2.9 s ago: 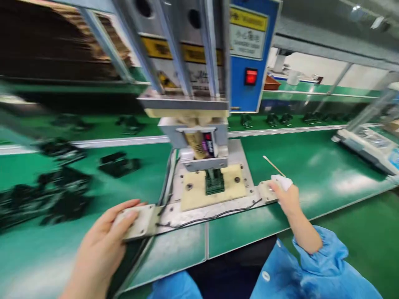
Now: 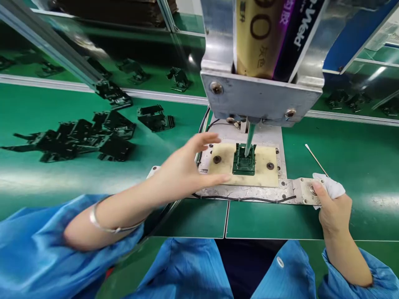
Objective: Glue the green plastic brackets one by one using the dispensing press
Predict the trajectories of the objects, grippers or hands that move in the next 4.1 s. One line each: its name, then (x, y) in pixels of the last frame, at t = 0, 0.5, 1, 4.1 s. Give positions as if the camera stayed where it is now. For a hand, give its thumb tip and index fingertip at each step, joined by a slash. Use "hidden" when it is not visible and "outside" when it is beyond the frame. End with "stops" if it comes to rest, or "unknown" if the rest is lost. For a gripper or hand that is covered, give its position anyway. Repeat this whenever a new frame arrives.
green plastic bracket: (244, 160) (241, 167) (205, 177) (148, 108)
white wiping cloth: (329, 187) (329, 189) (329, 188) (314, 182)
left hand: (228, 175)/(217, 139) (246, 167)/(233, 157) (208, 194)/(202, 162) unknown
right hand: (312, 181)/(314, 178) (312, 182)/(313, 179) (313, 183)/(314, 179) (308, 177)/(302, 173)

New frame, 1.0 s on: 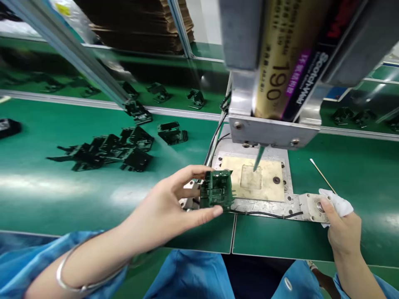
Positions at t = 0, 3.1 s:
green plastic bracket: (217, 189) (169, 124)
white wiping cloth: (337, 204) (321, 197)
right hand: (320, 198)/(321, 194) (315, 192)/(308, 187)

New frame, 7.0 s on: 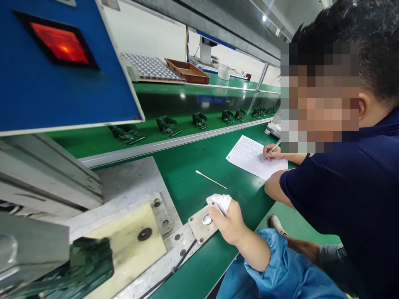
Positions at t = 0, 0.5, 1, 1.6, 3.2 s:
white wiping cloth: (219, 203) (219, 203) (229, 202) (232, 200) hidden
right hand: (208, 210)/(208, 212) (207, 208)/(206, 210) (215, 209)/(217, 202) (220, 205)/(224, 197) unknown

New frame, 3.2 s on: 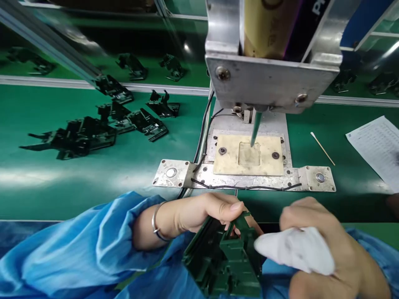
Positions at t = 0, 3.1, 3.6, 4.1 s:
white wiping cloth: (296, 249) hidden hidden (343, 182)

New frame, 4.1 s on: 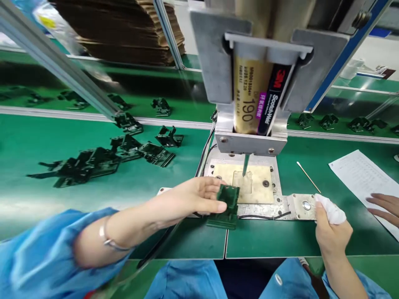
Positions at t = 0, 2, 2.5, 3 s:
white wiping cloth: (331, 210) hidden hidden (254, 256)

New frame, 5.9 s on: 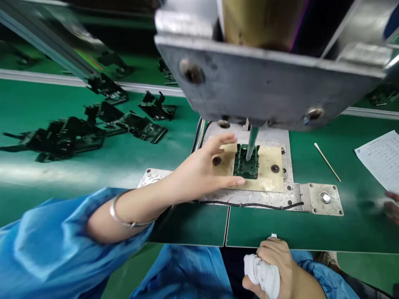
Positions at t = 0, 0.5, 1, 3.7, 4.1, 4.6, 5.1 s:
green plastic bracket: (246, 162) (234, 197) (249, 291) hidden hidden hidden hidden
green plastic bracket: (145, 129) (145, 129) (145, 129) hidden (247, 169) (246, 158) (247, 158)
white wiping cloth: hidden (265, 271) outside (339, 223) (341, 220) (357, 216) (356, 218)
left hand: (242, 182)/(235, 139) (246, 189)/(232, 187) outside/(246, 285) unknown

